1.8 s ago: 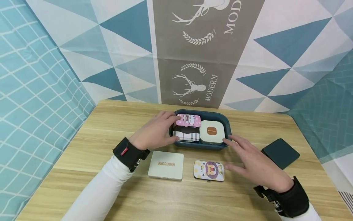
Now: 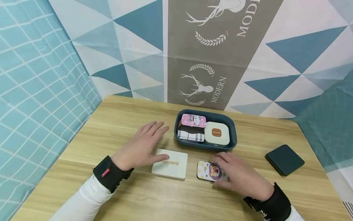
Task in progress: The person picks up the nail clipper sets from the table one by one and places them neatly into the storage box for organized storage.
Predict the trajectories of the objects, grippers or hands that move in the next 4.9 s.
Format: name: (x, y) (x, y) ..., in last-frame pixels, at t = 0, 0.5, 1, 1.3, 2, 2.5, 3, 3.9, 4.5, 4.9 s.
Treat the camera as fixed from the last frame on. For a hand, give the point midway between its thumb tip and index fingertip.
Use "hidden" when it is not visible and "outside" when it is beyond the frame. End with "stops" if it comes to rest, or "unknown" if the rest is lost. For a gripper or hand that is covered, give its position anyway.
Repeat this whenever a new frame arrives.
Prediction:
white cartoon lion case: (212, 172) (212, 172) (212, 172) (212, 172) (211, 172) (212, 168) (212, 155) (207, 128) (201, 121) (198, 117)
right hand: (209, 174) (208, 176) (208, 175) (208, 175) (208, 175) (209, 171) (210, 158) (205, 133) (199, 123) (195, 119)

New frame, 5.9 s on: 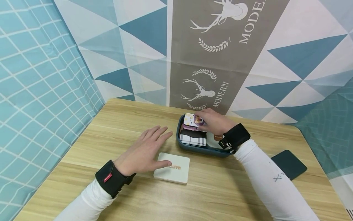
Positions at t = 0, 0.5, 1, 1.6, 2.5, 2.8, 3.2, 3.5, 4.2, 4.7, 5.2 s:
right hand: (193, 122) (192, 124) (192, 124) (195, 123) (224, 125) (234, 126) (248, 131) (259, 136) (277, 151) (280, 159) (281, 160)

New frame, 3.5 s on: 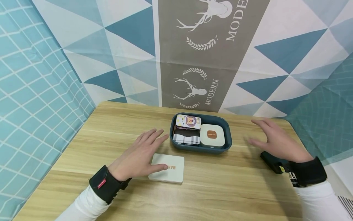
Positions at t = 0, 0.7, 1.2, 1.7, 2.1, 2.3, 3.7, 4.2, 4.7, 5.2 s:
dark green case: (275, 161) (275, 161) (278, 157) (278, 157) (277, 156) (276, 155) (257, 137) (242, 129) (225, 125) (214, 128)
right hand: (250, 132) (268, 145) (271, 153) (272, 154) (271, 154) (270, 154) (251, 135) (237, 128) (221, 125) (210, 127)

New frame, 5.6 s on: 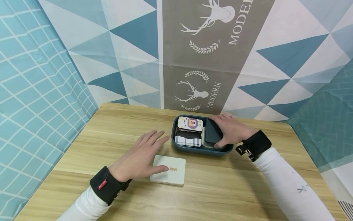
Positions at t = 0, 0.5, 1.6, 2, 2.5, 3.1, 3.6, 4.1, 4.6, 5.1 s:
right hand: (209, 132) (208, 134) (210, 136) (212, 135) (206, 139) (190, 155) (176, 172) (170, 177) stops

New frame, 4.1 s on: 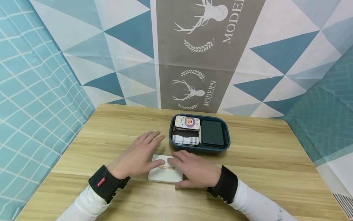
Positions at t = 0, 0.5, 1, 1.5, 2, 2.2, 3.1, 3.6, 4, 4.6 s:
white MANICURE case: (166, 169) (167, 169) (168, 171) (172, 169) (181, 159) (186, 151) (206, 128) (214, 127) stops
right hand: (168, 175) (167, 176) (167, 178) (172, 177) (182, 168) (186, 159) (201, 135) (207, 130) (207, 131) (204, 132)

